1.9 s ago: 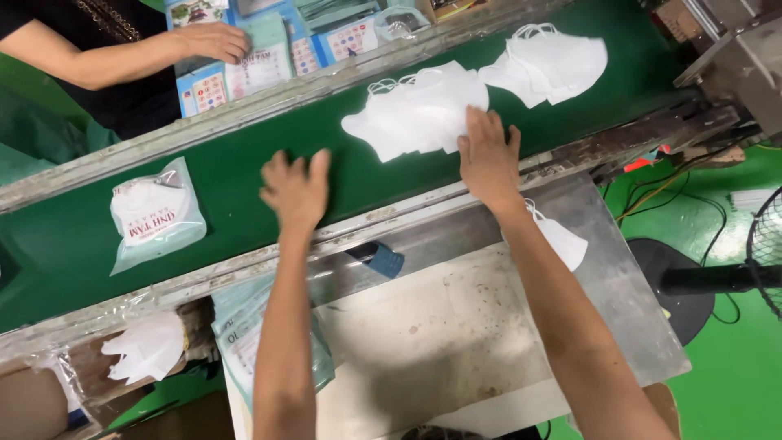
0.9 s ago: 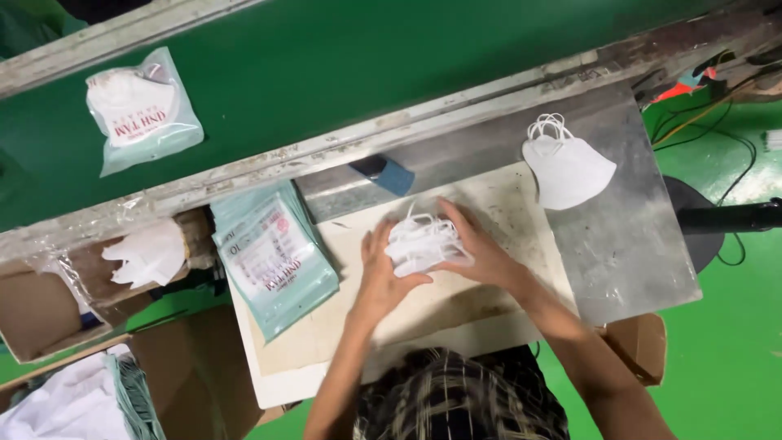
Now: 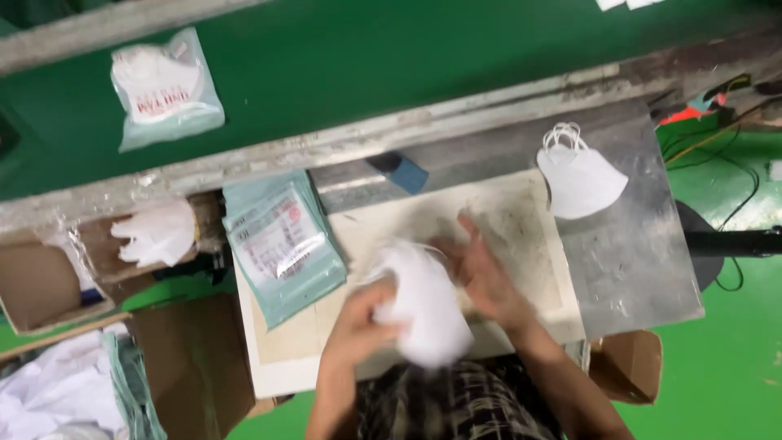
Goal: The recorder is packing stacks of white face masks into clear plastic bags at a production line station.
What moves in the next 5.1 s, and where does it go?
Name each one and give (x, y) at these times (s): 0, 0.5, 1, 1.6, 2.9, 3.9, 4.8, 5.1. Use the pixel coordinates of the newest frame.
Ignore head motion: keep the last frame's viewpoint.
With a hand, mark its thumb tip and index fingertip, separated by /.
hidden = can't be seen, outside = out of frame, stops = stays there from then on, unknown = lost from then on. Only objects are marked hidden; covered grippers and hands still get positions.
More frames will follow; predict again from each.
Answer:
stack of white face masks: (423, 303) (415, 263) (405, 265) (396, 269) (411, 259) (395, 287) (379, 253) (376, 271)
clear and teal printed plastic bag: (283, 249) (283, 249) (283, 249) (283, 249) (283, 249) (313, 257) (282, 265) (339, 283)
left hand: (399, 326)/(393, 294) (411, 285)/(386, 237) (406, 273)/(385, 246) (412, 279)/(389, 246) (321, 274)/(318, 265) (340, 285)/(334, 283) (357, 277)/(347, 260) (415, 317)/(426, 315)
right hand: (463, 240)/(462, 203) (424, 273)/(440, 196) (451, 266)/(458, 222) (431, 271)/(434, 257) (423, 247)/(416, 237) (391, 270)/(387, 263) (396, 269)/(396, 236) (410, 261)/(404, 248)

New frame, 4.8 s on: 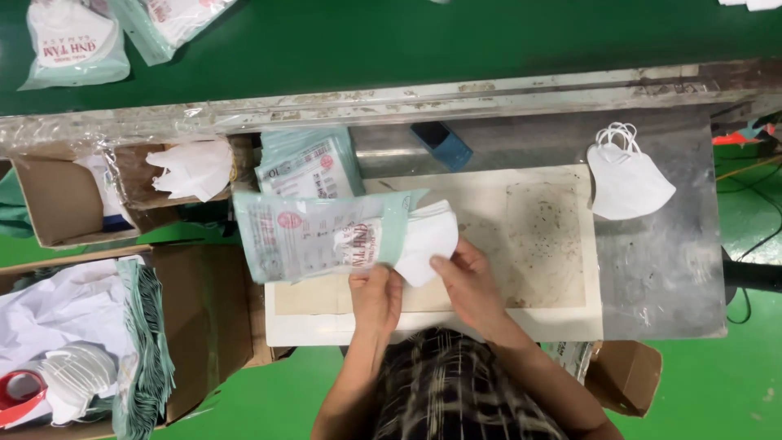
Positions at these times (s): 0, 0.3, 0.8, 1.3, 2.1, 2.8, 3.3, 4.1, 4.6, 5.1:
stack of white face masks: (415, 242) (408, 259) (416, 311) (423, 268) (311, 71) (305, 72) stops
clear and teal printed plastic bag: (328, 235) (383, 261) (427, 295) (436, 258) (337, 46) (289, 70) stops
stack of white face masks: hidden hidden hidden hidden outside (579, 1) (489, 255) (454, 242) (463, 283) (442, 261)
left hand: (390, 262)/(382, 243) (446, 309)/(456, 310) (422, 287)/(412, 272) (401, 254)/(402, 244) (352, 48)/(317, 22) (534, 31)/outside (469, 279)/(466, 212) (441, 276)/(429, 260) (441, 299)/(443, 278) (438, 269)/(423, 239)
right hand: (432, 259)/(436, 227) (446, 254)/(441, 241) (448, 295)/(428, 284) (466, 249)/(466, 237) (646, 56)/(673, 27) (613, 63)/(676, 6) (497, 261)/(510, 199) (482, 267)/(501, 197) (518, 231)/(474, 208) (437, 291)/(471, 203)

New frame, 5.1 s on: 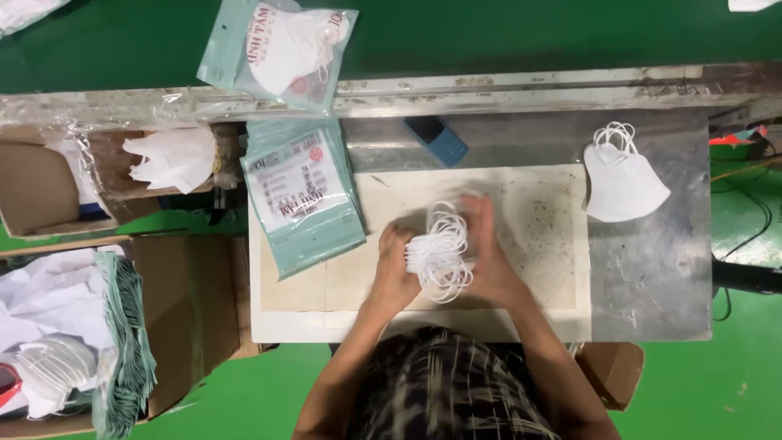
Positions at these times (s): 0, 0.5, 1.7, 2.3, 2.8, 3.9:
stack of white face masks: (437, 254) (414, 256) (425, 256) (401, 255) (404, 298) (322, 31)
clear and teal printed plastic bag: (302, 198) (303, 186) (384, 197) (380, 260) (408, 282) (303, 21)
left hand: (432, 262)/(418, 231) (318, 236)/(318, 228) (406, 264)/(391, 231) (441, 291)/(453, 294) (401, 263)/(401, 246) (261, 88)/(230, 61)
right hand: (431, 285)/(469, 196) (431, 252)/(427, 231) (449, 238)/(443, 227) (449, 253)/(443, 239) (447, 273)/(439, 257) (506, 213)/(511, 197)

